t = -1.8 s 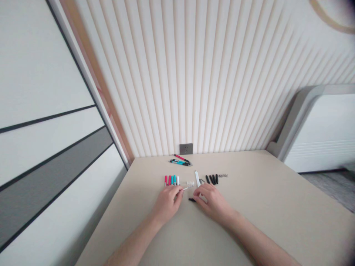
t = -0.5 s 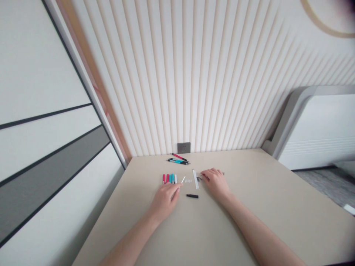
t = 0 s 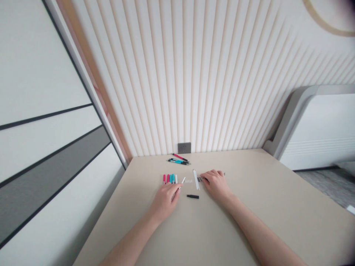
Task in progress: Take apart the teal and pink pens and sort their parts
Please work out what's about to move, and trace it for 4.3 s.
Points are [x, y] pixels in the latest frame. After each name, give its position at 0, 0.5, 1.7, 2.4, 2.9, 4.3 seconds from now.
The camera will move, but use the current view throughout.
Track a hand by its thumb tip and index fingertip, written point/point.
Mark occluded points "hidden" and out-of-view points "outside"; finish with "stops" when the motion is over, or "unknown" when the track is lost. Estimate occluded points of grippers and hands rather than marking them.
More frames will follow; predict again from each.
white ink refill: [183, 183] [183, 183] [187, 191] [195, 184] [192, 180] [194, 178]
left hand: [179, 190]/[184, 186] [180, 191]/[185, 187] [186, 198]/[189, 194] [190, 207]/[197, 198] [189, 203]/[193, 202] [186, 207]/[190, 203]
right hand: [205, 178]/[200, 178] [204, 178]/[201, 179] [192, 191]/[186, 189] [200, 177]/[197, 178] [198, 180]/[195, 180] [196, 188]/[195, 189]

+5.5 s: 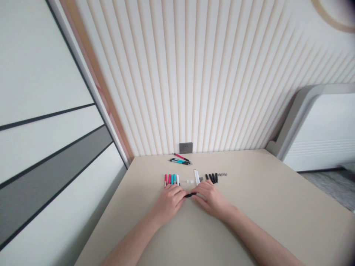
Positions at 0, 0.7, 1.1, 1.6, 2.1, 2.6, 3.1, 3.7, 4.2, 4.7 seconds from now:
black pen grip section: [190, 195] [189, 191] [189, 193] [190, 193] [189, 192] [189, 190] [189, 190] [191, 193] [213, 173] hidden
left hand: [185, 199]/[189, 195] [185, 196]/[187, 190] [184, 194]/[187, 190] [185, 195]/[186, 194] [185, 196]/[187, 193] [183, 193]/[186, 191] [182, 192]/[184, 192] [188, 202]/[186, 202] stops
right hand: [194, 196]/[191, 195] [195, 193]/[191, 191] [195, 196]/[191, 194] [194, 196]/[190, 193] [196, 192]/[191, 191] [196, 192]/[191, 190] [196, 191]/[193, 190] [194, 192]/[190, 188] [211, 175]/[210, 170] [209, 176]/[208, 175]

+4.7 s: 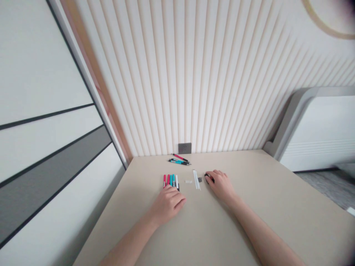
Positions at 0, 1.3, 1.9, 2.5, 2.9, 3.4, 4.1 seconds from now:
right hand: [208, 176]/[206, 175] [214, 180]/[211, 176] [214, 182]/[208, 177] [213, 181]/[210, 179] [211, 182]/[207, 178] stops

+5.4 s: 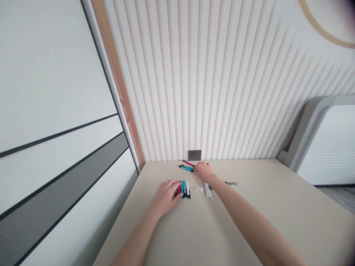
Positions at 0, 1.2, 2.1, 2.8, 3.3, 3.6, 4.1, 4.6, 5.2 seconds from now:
teal pen barrel: [187, 168] [197, 192] [200, 195] [200, 192] [201, 194] [201, 193] [200, 196] [199, 191] [199, 191]
black pen grip section with metal tip: [194, 171] [208, 193] [210, 198] [210, 194] [211, 196] [211, 195] [210, 201] [210, 192] [210, 193]
left hand: [181, 194]/[183, 185] [188, 194]/[189, 193] [189, 197]/[190, 195] [189, 196]/[191, 193] [189, 198]/[190, 196] [189, 197]/[190, 196] [187, 199]/[189, 195] [186, 194]/[187, 192] [188, 194]/[190, 192]
right hand: [196, 170]/[195, 172] [211, 193]/[207, 193] [209, 196]/[214, 209] [212, 194]/[210, 200] [212, 194]/[217, 207] [213, 196]/[213, 201] [209, 199]/[211, 212] [215, 192]/[211, 200] [213, 194]/[208, 190]

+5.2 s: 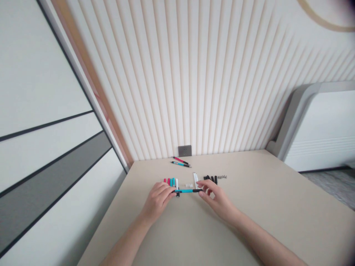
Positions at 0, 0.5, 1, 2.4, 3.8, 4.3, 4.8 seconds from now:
teal pen barrel: [184, 191] [185, 194] [186, 194] [180, 190] [159, 178] [154, 181] [156, 186]
black pen grip section with metal tip: [197, 191] [197, 194] [200, 194] [207, 199] hidden hidden hidden
small white plastic pen part: hidden hidden hidden hidden [191, 206] [196, 200] [200, 194]
left hand: [175, 194]/[177, 191] [175, 195]/[178, 191] [177, 196]/[179, 192] [170, 192]/[173, 193] [156, 180]/[157, 180] [151, 185]/[152, 184] [156, 190]/[157, 188]
right hand: [201, 191]/[197, 187] [199, 193]/[198, 199] [199, 197]/[198, 195] [201, 197]/[201, 204] [195, 206]/[194, 209] [198, 201]/[193, 202] [200, 194]/[198, 195]

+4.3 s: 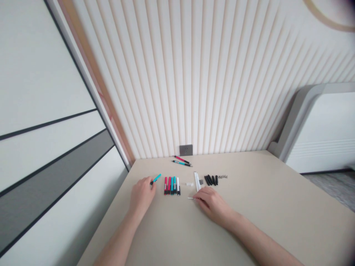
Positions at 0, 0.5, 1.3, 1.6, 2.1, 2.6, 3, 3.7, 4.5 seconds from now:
teal pen barrel: [155, 180] [157, 184] [160, 185] [161, 185] stops
black pen grip section with metal tip: hidden hidden hidden hidden hidden [204, 200] [206, 196] [190, 195] [185, 194]
white ink refill: [192, 198] [193, 199] [193, 199] [193, 199] [193, 199] [192, 198] [193, 193] [196, 186] [197, 194]
small white plastic pen part: [196, 199] [200, 193] [189, 184] [184, 183] stops
left hand: [152, 183]/[153, 183] [157, 188]/[157, 187] [161, 189]/[161, 189] [161, 189]/[162, 190] [161, 190]/[163, 188] [163, 185]/[164, 188] [175, 191]/[179, 189] [186, 201]/[187, 201] [179, 196]/[182, 194]
right hand: [198, 199]/[193, 201] [201, 193]/[199, 194] [189, 184]/[187, 185] [185, 184]/[185, 184] [187, 184]/[185, 180] [199, 202]/[198, 205] [199, 195]/[197, 198] [194, 190]/[194, 193] [197, 195]/[195, 197]

